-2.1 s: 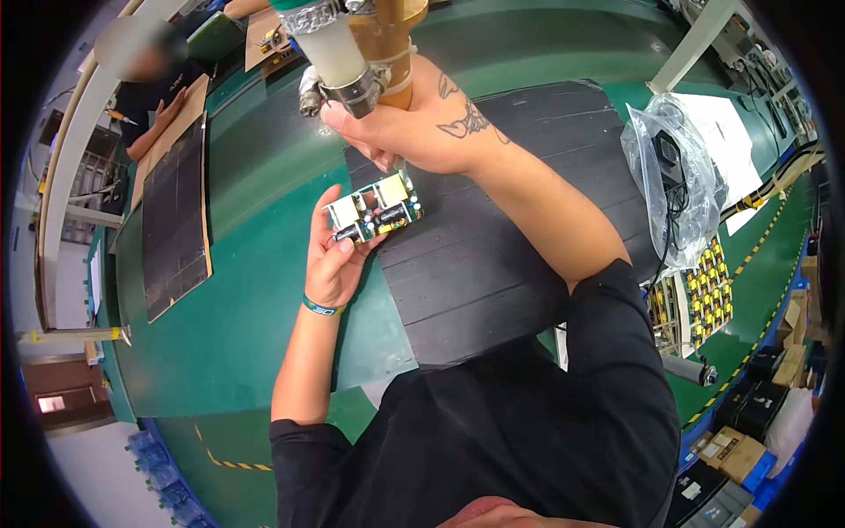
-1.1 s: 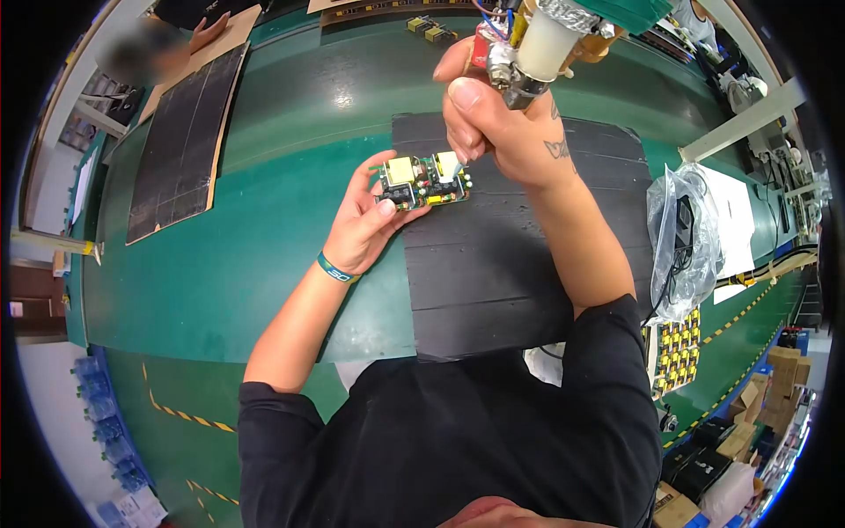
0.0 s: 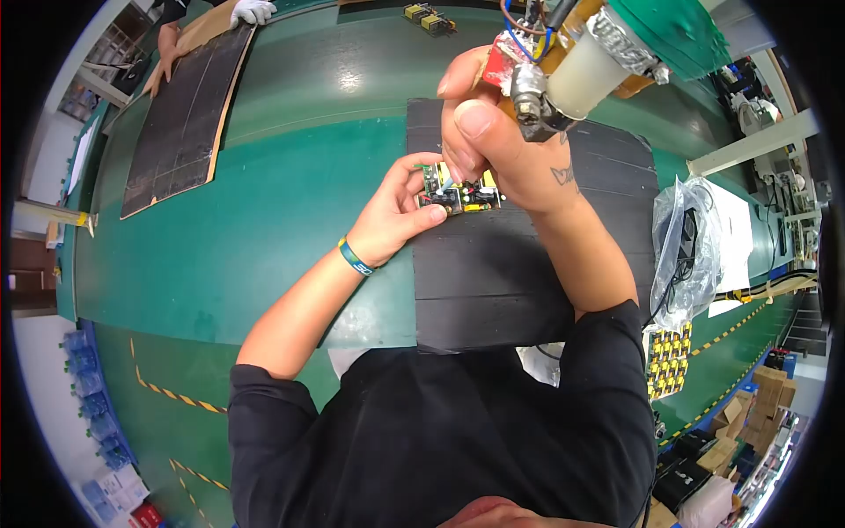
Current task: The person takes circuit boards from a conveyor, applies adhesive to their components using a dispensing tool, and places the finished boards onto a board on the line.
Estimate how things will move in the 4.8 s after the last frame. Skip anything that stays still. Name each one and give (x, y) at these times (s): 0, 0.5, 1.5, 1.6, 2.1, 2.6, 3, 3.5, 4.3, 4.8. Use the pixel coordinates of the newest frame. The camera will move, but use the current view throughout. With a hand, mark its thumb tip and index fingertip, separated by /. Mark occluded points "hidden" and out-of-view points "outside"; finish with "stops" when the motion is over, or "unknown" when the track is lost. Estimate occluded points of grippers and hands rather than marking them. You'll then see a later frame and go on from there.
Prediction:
adhesive dispensing gun: (561, 79) (571, 66) (534, 41) (531, 35) (539, 28) (541, 21) (543, 27) (574, 31) (572, 77) (549, 87)
circuit board with yellow transformers: (454, 182) (449, 180) (177, 148) (177, 145) (191, 59) (191, 59) hidden hidden hidden hidden
circuit board with yellow transformers: (429, 18) (429, 18) (429, 18) (429, 18) (429, 18) (401, 34) (440, 54) (412, 48) (461, 203) (464, 210)
right hand: (453, 109)/(441, 85) (473, 96)/(448, 63) (481, 67)/(465, 39) (482, 67)/(465, 40) (499, 51)/(497, 35) (502, 44)/(504, 31) (495, 42)/(498, 32) (507, 42)/(498, 25) (476, 106)/(447, 67) (451, 119)/(438, 94)

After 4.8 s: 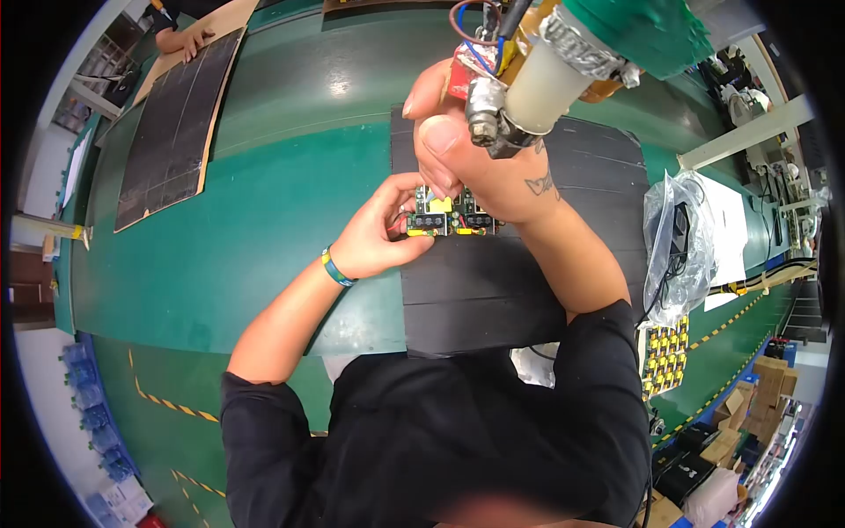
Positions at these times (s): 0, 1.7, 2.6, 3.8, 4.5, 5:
adhesive dispensing gun: (518, 86) (521, 71) (521, 67) (537, 55) (551, 42) (539, 38)
circuit board with yellow transformers: (452, 214) (453, 197) (455, 199) (449, 188) (449, 173) (453, 174)
left hand: (428, 242)/(432, 182) (421, 232)/(422, 169) (423, 236)/(421, 170) (414, 228)/(410, 162) (404, 211)/(396, 150) unknown
right hand: (419, 125)/(406, 101) (435, 101)/(431, 80) (441, 95)/(427, 72) (457, 77)/(451, 63) (488, 59)/(471, 41) (484, 60)/(485, 69)

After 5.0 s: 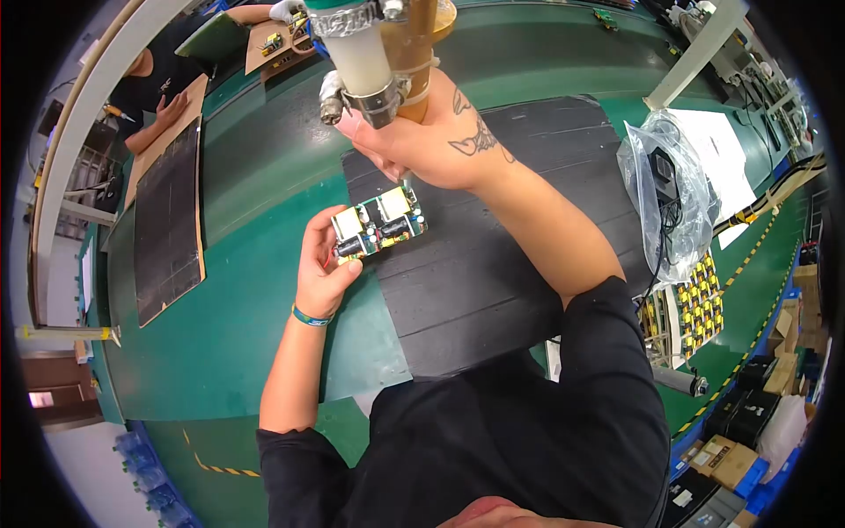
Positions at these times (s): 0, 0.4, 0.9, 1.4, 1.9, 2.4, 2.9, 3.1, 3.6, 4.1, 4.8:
adhesive dispensing gun: (380, 69) (385, 68) (386, 70) (404, 65) (387, 90) (393, 82) (390, 85) (380, 113) (368, 126) (392, 68) (415, 29)
circuit board with yellow transformers: (376, 221) (377, 221) (375, 221) (374, 220) (373, 222) (369, 221) (374, 224) (389, 230) (389, 232) (374, 219) (361, 209)
right hand: (335, 121)/(345, 125) (339, 121)/(342, 119) (336, 122)/(328, 115) (337, 122)/(320, 105) (314, 159)/(304, 139) (320, 150)/(318, 135) (314, 150)/(301, 131) (303, 183)/(293, 155) (298, 201)/(292, 171) (322, 127)/(310, 102) (364, 75)/(352, 59)

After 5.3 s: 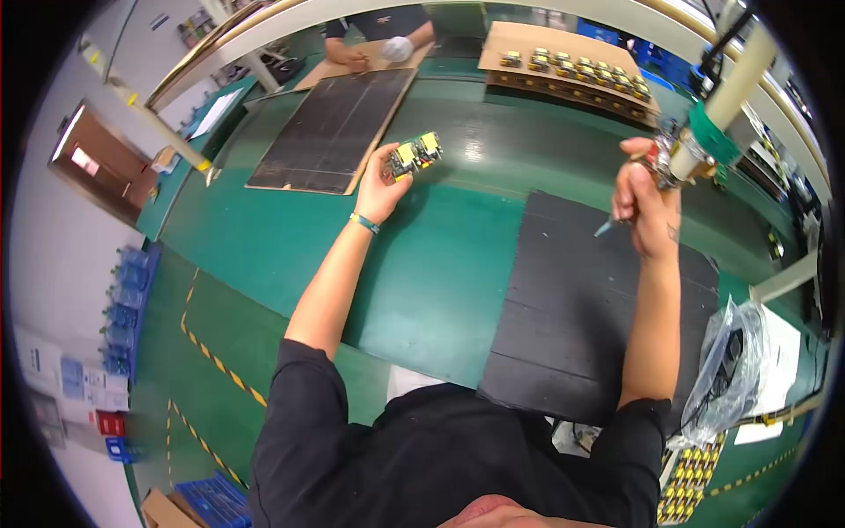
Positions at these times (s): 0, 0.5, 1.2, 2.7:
adhesive dispensing gun: (676, 158) (673, 161) (674, 161) (672, 209)
circuit board with yellow transformers: (413, 156) (333, 153) (336, 144) hidden
left hand: (411, 179)/(398, 145) (332, 165)/(318, 151) (332, 172)/(330, 165) (538, 248)/(549, 233)
right hand: (633, 163)/(625, 145) (628, 161)/(619, 144) (631, 165)/(623, 146) (679, 263)/(606, 186)

